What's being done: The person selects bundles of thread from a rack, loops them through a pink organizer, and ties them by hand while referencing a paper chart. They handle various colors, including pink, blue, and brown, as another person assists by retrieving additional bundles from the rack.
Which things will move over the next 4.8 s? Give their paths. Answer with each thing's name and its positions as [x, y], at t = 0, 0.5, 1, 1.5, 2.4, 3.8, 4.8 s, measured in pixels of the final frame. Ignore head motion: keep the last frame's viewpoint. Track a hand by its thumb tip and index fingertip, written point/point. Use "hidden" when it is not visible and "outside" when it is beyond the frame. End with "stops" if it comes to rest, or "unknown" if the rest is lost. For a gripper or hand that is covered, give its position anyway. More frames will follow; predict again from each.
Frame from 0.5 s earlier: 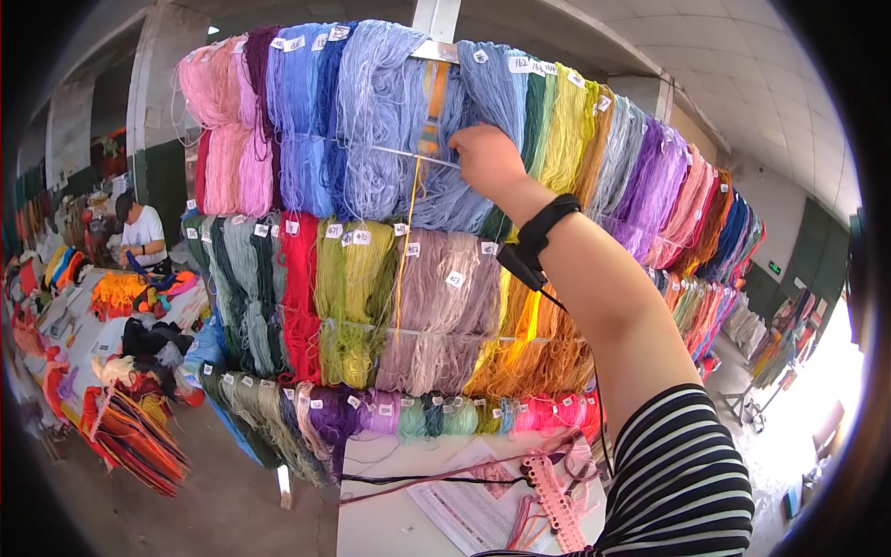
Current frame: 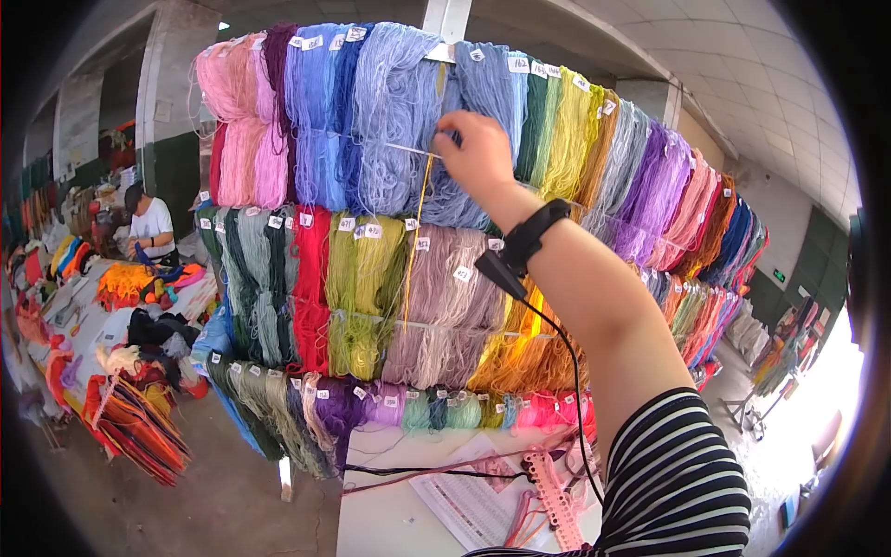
blue thread bundle: hidden hidden [295, 545] [321, 541] outside hidden hidden

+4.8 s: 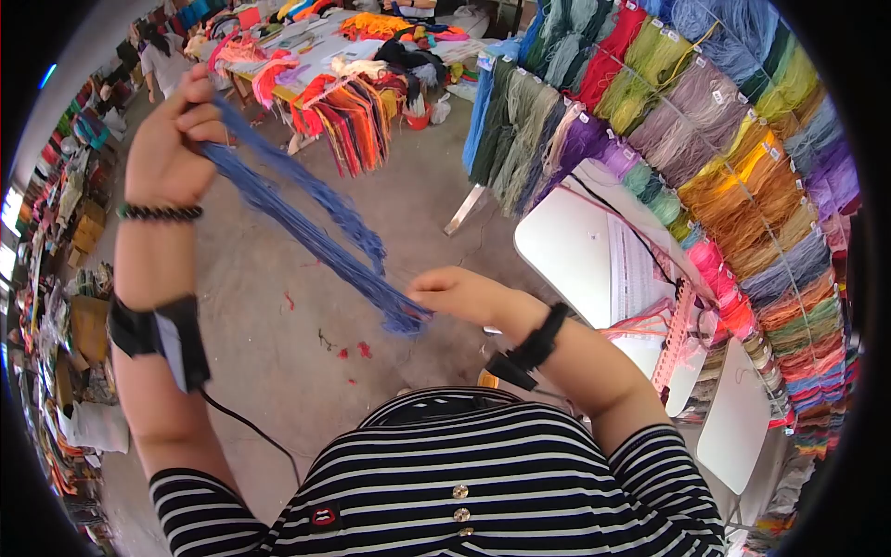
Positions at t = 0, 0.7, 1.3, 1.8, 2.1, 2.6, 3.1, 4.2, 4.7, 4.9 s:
blue thread bundle: [223, 139] [183, 120] [185, 95] [309, 68] [266, 108] [219, 86] [173, 71] [308, 160] [470, 365] [522, 426]
left hand: [192, 80]/[205, 68] [124, 61]/[134, 53] [174, 33]/[179, 28] [273, 30]/[308, 37] [233, 92]/[247, 96] [192, 87]/[198, 79] [154, 52]/[163, 41] [265, 145]/[284, 146] unknown
right hand: [410, 304]/[406, 307] [531, 328]/[524, 337] [533, 366]/[537, 358] [365, 213]/[373, 174] [432, 207]/[433, 172] [485, 264]/[481, 271] [532, 326]/[531, 333] [513, 303]/[499, 296] unknown

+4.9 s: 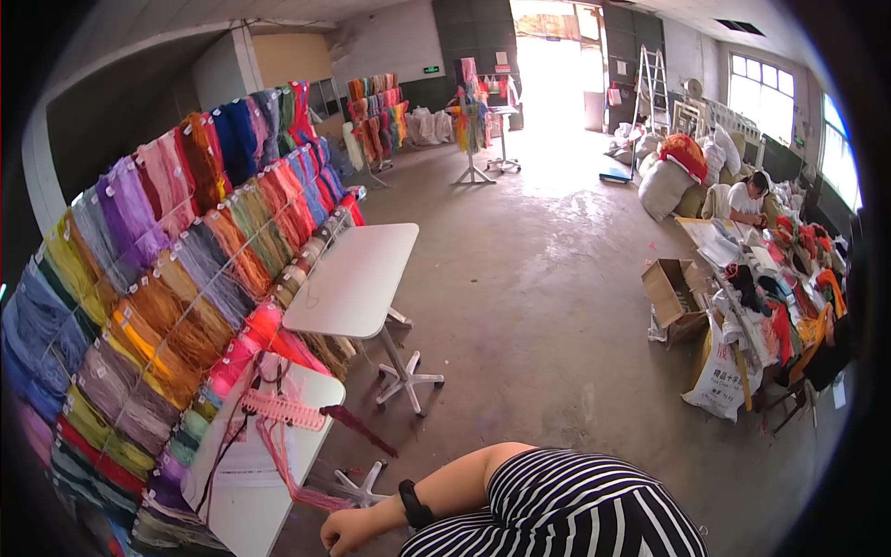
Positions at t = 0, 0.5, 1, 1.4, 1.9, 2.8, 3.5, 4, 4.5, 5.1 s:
blue thread bundle: outside [404, 480] [392, 430] [375, 444] [348, 458] [342, 476] [348, 484] [356, 489] [346, 523] [380, 490]

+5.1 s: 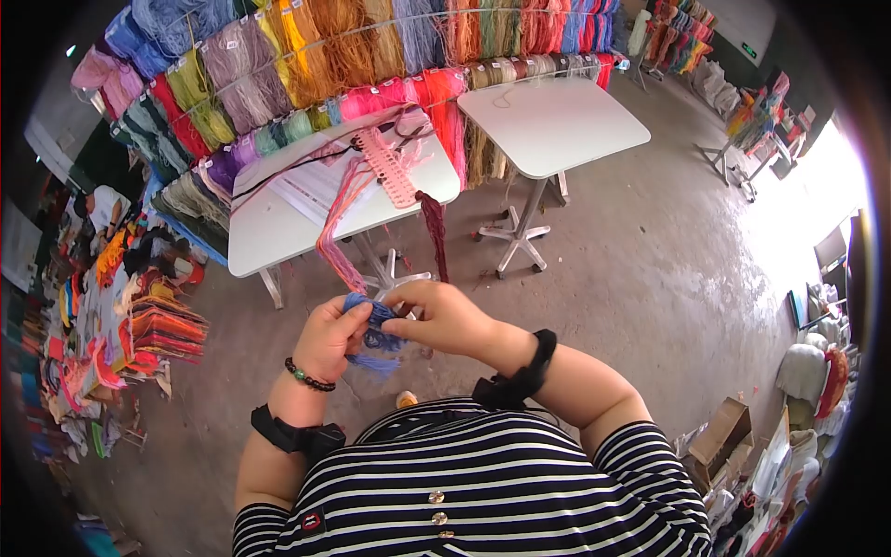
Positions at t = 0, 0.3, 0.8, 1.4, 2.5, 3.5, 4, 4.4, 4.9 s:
blue thread bundle: [370, 320] [344, 326] [352, 422] [301, 353] [191, 313] [170, 273] [157, 273] [145, 312] [145, 299]
left hand: [364, 304]/[365, 311] [335, 318]/[338, 324] [355, 431]/[361, 441] [291, 353]/[301, 348] [170, 309]/[180, 317] [141, 266]/[150, 268] [122, 263]/[129, 262] [105, 276]/[111, 275] [118, 268]/[129, 264]
right hand: [399, 321]/[397, 311] [447, 349]/[448, 329] [530, 414]/[524, 421] [461, 342]/[461, 335] [444, 294]/[438, 286] [516, 286]/[520, 286] [523, 299]/[528, 299] [575, 305]/[580, 309] [503, 297]/[503, 293]

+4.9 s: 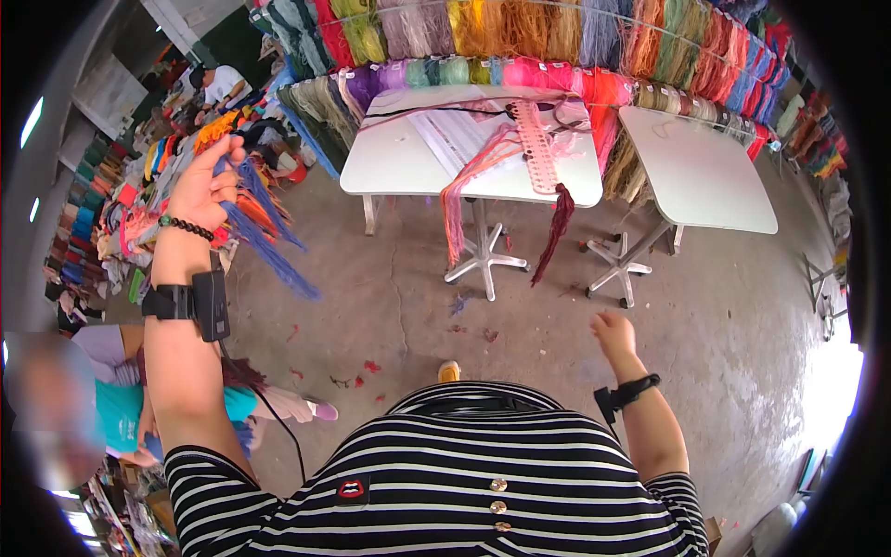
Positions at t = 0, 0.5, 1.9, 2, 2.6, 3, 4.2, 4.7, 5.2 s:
blue thread bundle: [244, 181] [365, 184] [295, 136] [270, 131] [237, 152] [242, 172] [411, 236] [414, 246] [390, 226]
left hand: [224, 141]/[238, 140] [354, 172]/[380, 180] [240, 101]/[252, 102] [235, 99]/[248, 97] [207, 126]/[213, 130] [219, 137]/[232, 141] [408, 220]/[436, 225] [419, 237]/[427, 250] [392, 208]/[403, 217]
right hand: [597, 323]/[598, 318] [412, 229]/[413, 194] [622, 349]/[617, 356] [622, 361]/[616, 368] [659, 406]/[660, 409] [676, 401]/[673, 401] [462, 270]/[463, 263] [502, 243]/[513, 251] [540, 217]/[542, 222]

